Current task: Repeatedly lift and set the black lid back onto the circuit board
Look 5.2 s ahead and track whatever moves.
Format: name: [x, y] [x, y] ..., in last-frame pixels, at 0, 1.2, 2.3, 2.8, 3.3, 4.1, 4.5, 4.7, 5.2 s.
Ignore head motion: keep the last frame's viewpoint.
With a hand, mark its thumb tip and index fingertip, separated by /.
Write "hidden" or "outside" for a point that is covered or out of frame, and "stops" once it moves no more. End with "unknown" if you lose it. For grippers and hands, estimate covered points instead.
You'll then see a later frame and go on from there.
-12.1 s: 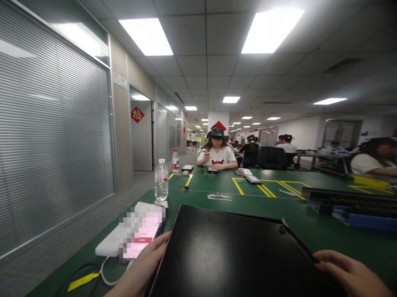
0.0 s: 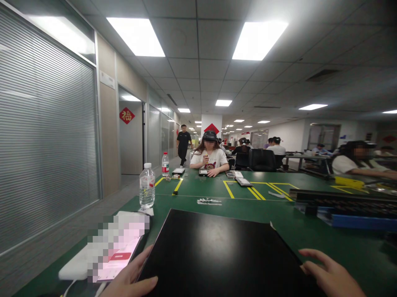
flat black rectangular lid: [222, 255] [222, 260] [223, 259] [222, 258] [222, 262] stops
left hand: [156, 269]/[160, 244] [159, 258]/[164, 242] [153, 255]/[161, 249] [156, 260]/[157, 246] unknown
right hand: [307, 262]/[298, 255] [304, 264]/[296, 264] stops

